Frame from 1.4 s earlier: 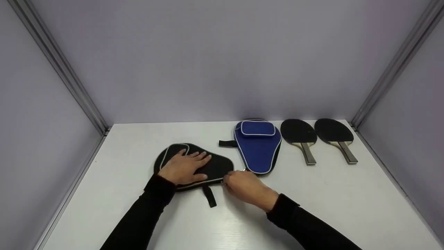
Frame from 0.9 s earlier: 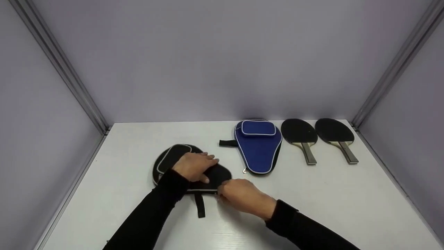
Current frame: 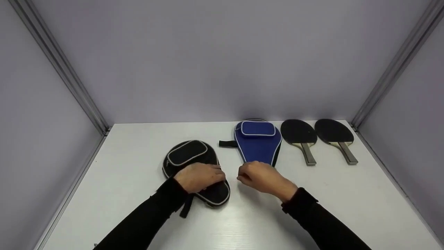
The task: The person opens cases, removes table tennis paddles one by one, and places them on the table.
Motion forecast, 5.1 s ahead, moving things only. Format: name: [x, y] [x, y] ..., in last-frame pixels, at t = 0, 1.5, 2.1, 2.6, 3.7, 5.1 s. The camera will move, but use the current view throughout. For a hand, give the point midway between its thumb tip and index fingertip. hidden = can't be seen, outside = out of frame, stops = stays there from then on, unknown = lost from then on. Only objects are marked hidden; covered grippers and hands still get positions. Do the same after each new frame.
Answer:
black paddle case with white piping: [196, 169] [206, 177] [203, 168] [196, 165] [187, 163] [187, 159]
red table tennis paddle: hidden [220, 165] [220, 165] [220, 165] [220, 165] [208, 147]
left hand: [216, 180] [215, 185] [206, 177] [192, 173] [191, 171] [191, 168]
right hand: [241, 177] [230, 188] [235, 181] [235, 174] [233, 171] [214, 167]

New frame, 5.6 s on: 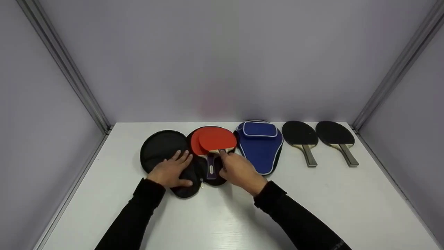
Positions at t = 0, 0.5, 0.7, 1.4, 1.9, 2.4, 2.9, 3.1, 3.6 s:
red table tennis paddle: [219, 145] [222, 139] [222, 139] [237, 134] [260, 135] [286, 138] [313, 144] [323, 149] [338, 160]
right hand: [223, 159] [232, 150] [233, 147] [254, 144] [278, 147] [303, 151] [331, 159] [340, 164] [355, 172]

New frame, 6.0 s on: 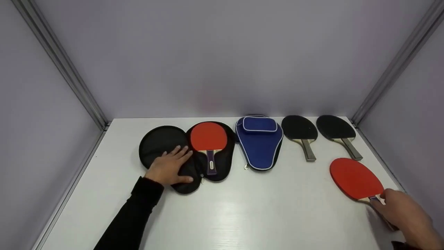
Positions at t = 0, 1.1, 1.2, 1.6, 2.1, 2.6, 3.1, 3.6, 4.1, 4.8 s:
red table tennis paddle: [209, 142] [209, 142] [209, 142] [209, 142] [209, 142] [209, 142] [209, 142] [213, 140] [216, 136] [220, 132]
right hand: [377, 205] [283, 161] [276, 159] [250, 157] [225, 160] [210, 168] [208, 170] [214, 160] [224, 142] [234, 137]

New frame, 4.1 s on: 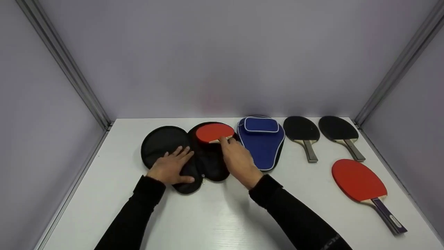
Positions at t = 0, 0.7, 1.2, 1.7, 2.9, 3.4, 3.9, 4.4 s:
red table tennis paddle: [217, 136] [222, 132] [242, 131] [267, 137] [308, 170] [305, 175] [306, 172] [304, 170]
right hand: [225, 143] [235, 137] [259, 140] [286, 149] [325, 184] [317, 194] [316, 193] [312, 191]

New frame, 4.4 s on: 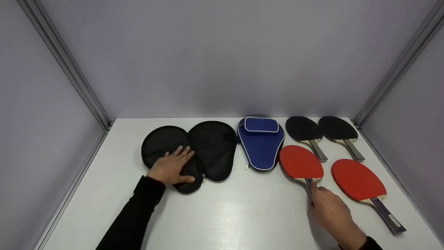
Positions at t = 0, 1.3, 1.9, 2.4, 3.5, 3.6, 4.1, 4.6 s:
right hand: [311, 191] [254, 169] [232, 173] [231, 176] [230, 180] [229, 181] [224, 185] [223, 184]

